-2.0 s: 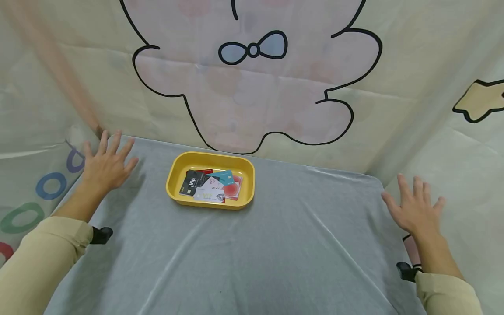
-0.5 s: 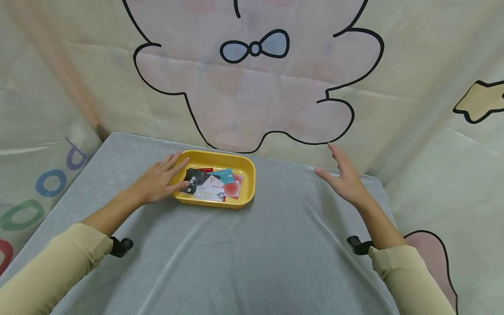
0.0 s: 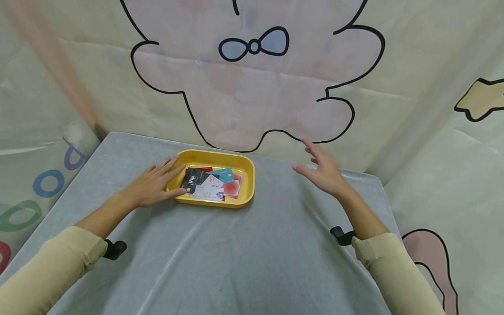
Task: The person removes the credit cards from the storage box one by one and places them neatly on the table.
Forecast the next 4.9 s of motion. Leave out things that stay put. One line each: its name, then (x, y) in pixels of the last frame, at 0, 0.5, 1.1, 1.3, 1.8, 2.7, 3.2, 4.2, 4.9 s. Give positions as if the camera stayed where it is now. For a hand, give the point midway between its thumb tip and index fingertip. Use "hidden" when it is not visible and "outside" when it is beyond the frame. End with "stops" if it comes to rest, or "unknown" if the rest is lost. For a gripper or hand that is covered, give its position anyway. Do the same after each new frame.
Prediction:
right hand: (300, 151) (270, 156) (238, 167) (231, 172) (217, 179) (211, 182) stops

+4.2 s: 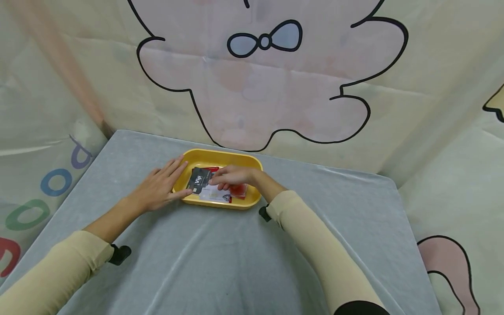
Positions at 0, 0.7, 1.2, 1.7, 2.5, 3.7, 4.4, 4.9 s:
pale lavender credit card: (215, 195) (215, 195) (216, 195) (216, 194) (238, 173) (297, 192) stops
right hand: (213, 183) (216, 184) (221, 190) (223, 188) (246, 165) (306, 184) stops

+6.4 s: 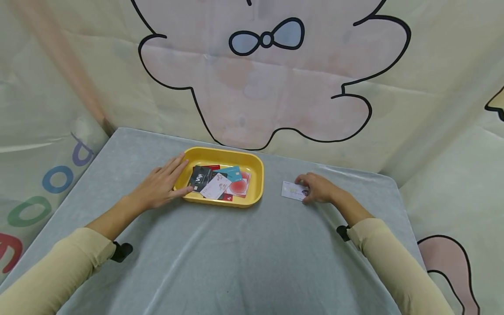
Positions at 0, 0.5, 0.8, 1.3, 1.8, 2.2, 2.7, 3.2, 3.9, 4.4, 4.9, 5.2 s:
pale pink floral credit card: (216, 186) (216, 186) (216, 186) (216, 186) (216, 186) (216, 186) (215, 187) (218, 187) (221, 185) (238, 172) (281, 178) (291, 189)
right hand: (303, 194) (297, 173) (266, 157) (237, 165) (223, 170) (217, 172) (217, 176) (219, 174) (227, 176) (249, 163) (294, 171) (304, 184)

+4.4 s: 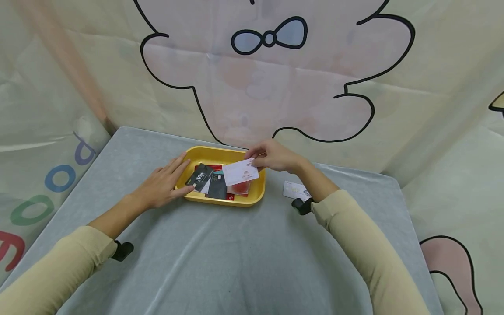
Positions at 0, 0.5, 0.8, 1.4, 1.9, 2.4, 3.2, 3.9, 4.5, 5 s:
pale pink floral credit card: (240, 171) (283, 178) (293, 190) (295, 204) (297, 206) stops
right hand: (251, 163) (296, 171) (306, 184) (307, 201) (308, 205) (308, 206) (307, 211) (312, 175) (300, 172) (301, 179)

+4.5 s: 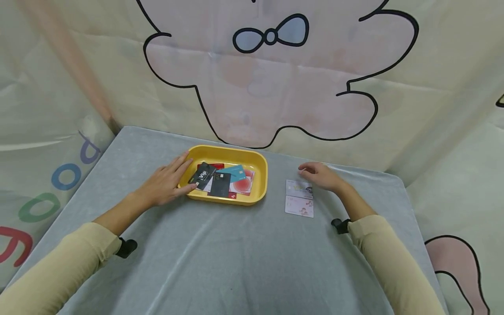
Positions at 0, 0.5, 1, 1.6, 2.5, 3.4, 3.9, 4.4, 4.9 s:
right hand: (303, 171) (304, 178) (295, 161) (253, 155) (233, 166) (231, 169) (226, 170) (223, 173) (222, 178)

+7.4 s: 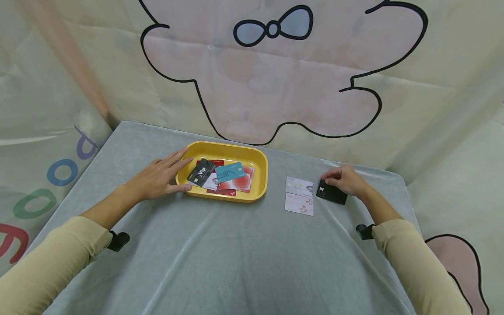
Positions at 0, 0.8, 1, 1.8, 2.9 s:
right hand: (327, 180) (323, 185) (323, 185) (323, 186) (285, 148)

